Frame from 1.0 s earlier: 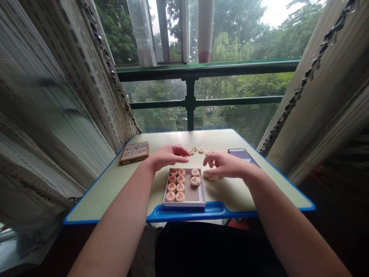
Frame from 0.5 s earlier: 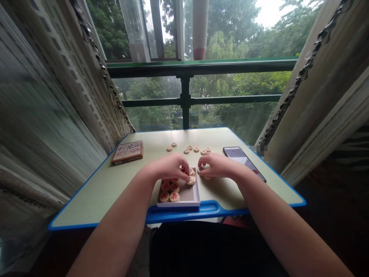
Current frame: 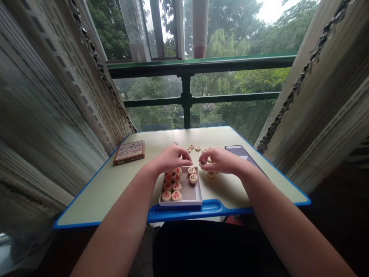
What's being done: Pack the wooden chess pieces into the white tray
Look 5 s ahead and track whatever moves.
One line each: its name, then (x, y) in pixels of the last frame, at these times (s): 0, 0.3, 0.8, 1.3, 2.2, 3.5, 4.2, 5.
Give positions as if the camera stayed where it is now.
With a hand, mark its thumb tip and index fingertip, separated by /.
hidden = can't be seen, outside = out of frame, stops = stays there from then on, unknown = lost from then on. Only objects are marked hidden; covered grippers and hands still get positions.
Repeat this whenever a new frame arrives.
round wooden chess piece, black character: (203, 162) (200, 154) (199, 157) (190, 185) (193, 186) (193, 189) stops
left hand: (195, 163)/(192, 164) (198, 159)/(197, 159) (198, 156)/(195, 160) (180, 134)/(180, 140) (176, 138)/(176, 143) (185, 154)/(181, 152) (196, 158)/(196, 152) (198, 156)/(195, 144)
right hand: (203, 166)/(200, 165) (196, 157)/(201, 156) (198, 162)/(196, 157) (188, 193)/(191, 183) (192, 192)/(190, 190) (197, 158)/(195, 159) (193, 151)/(193, 154) (196, 151)/(194, 143)

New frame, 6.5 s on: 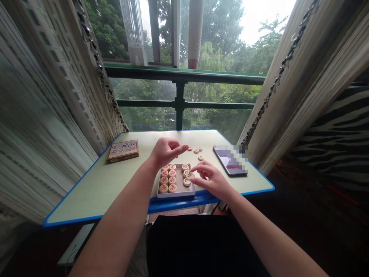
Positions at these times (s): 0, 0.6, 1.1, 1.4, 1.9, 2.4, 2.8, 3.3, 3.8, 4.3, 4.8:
left hand: (189, 147)/(179, 156) (184, 165)/(176, 165) (179, 176)/(176, 173) (182, 182)/(177, 176) (182, 181)/(177, 176) (181, 147)/(178, 148) (166, 143)/(166, 143) (167, 150)/(167, 147) (168, 146)/(169, 149) (168, 147)/(169, 144) (169, 154)/(174, 148)
right hand: (190, 176)/(189, 170) (189, 182)/(187, 176) (188, 182)/(187, 178) (188, 183)/(188, 180) (189, 182)/(190, 180) (200, 150)/(197, 152) (189, 157)/(192, 148) (183, 153)/(180, 149) (184, 154)/(182, 152) (183, 151)/(179, 146) (183, 153)/(180, 152)

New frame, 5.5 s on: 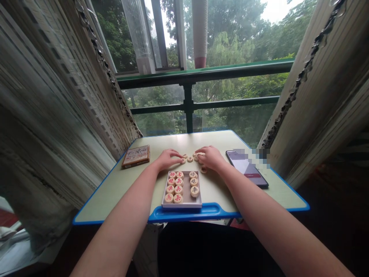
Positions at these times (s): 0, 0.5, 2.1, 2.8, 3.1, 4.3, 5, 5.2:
round wooden chess piece, black character: (204, 169) (204, 169) (204, 169) (204, 169) (204, 169) (198, 173) (203, 189) (208, 219)
left hand: (184, 160)/(183, 158) (189, 161)/(190, 161) (186, 157)/(185, 155) (192, 157)/(190, 159) (197, 158)/(196, 168) (194, 162)/(193, 163) (185, 166)/(186, 164) (174, 192)/(170, 169)
right hand: (198, 155)/(195, 153) (197, 156)/(198, 153) (205, 147)/(202, 150) (205, 163)/(198, 158) (204, 158)/(203, 158) (204, 172)/(203, 167) (202, 179)/(207, 180) (203, 197)/(209, 198)

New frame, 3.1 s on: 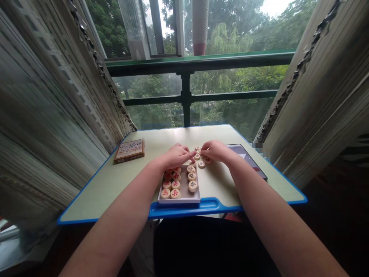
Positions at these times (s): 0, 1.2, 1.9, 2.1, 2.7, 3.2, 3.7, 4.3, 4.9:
round wooden chess piece, black character: (202, 165) (201, 166) (204, 172) (204, 187) (212, 175) (201, 191) (202, 193) (196, 188) (194, 187)
left hand: (195, 151)/(194, 162) (192, 155)/(191, 157) (184, 159)/(185, 158) (172, 187)/(167, 163) (179, 200)/(170, 164) (176, 190)/(169, 166) (172, 190)/(172, 171) (169, 190)/(170, 170) (169, 187)/(169, 169)
right hand: (202, 152)/(201, 152) (203, 166)/(201, 161) (201, 173)/(206, 174) (202, 191)/(209, 192) (210, 182)/(209, 176) (192, 195)/(202, 193) (204, 201)/(195, 199) (198, 190)/(187, 195) (194, 191)/(189, 195)

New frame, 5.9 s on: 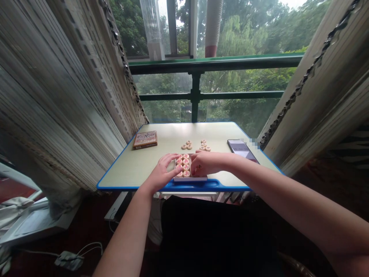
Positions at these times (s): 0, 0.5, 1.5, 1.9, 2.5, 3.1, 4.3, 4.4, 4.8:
round wooden chess piece, black character: (214, 155) (214, 155) (214, 155) (214, 155) (214, 155) (214, 157) (203, 172) stops
right hand: (198, 173)/(195, 178) (200, 175)/(194, 176) (199, 175)/(196, 177) (199, 174)/(197, 174) (202, 145)/(198, 146) (212, 155)/(211, 154) (201, 174)/(199, 174) (202, 173)/(199, 174) (206, 163)/(201, 158)

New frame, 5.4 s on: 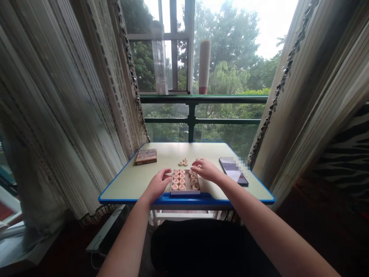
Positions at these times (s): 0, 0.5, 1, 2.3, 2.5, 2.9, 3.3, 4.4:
round wooden chess piece, black character: (185, 159) (185, 159) (185, 159) (182, 159) (182, 159) (182, 156) (187, 159) (188, 173)
left hand: (171, 177)/(171, 170) (171, 178)/(173, 171) (167, 183)/(174, 172) (185, 157)/(185, 159) (184, 158)/(183, 159) (184, 156)/(182, 153) (189, 162)/(190, 156) (188, 174)/(190, 173)
right hand: (191, 168)/(191, 168) (188, 168)/(191, 172) (191, 168)/(190, 170) (199, 164)/(197, 165) (199, 164)/(195, 164) (197, 161)/(195, 162) (194, 158)/(192, 158) (197, 158)/(195, 159)

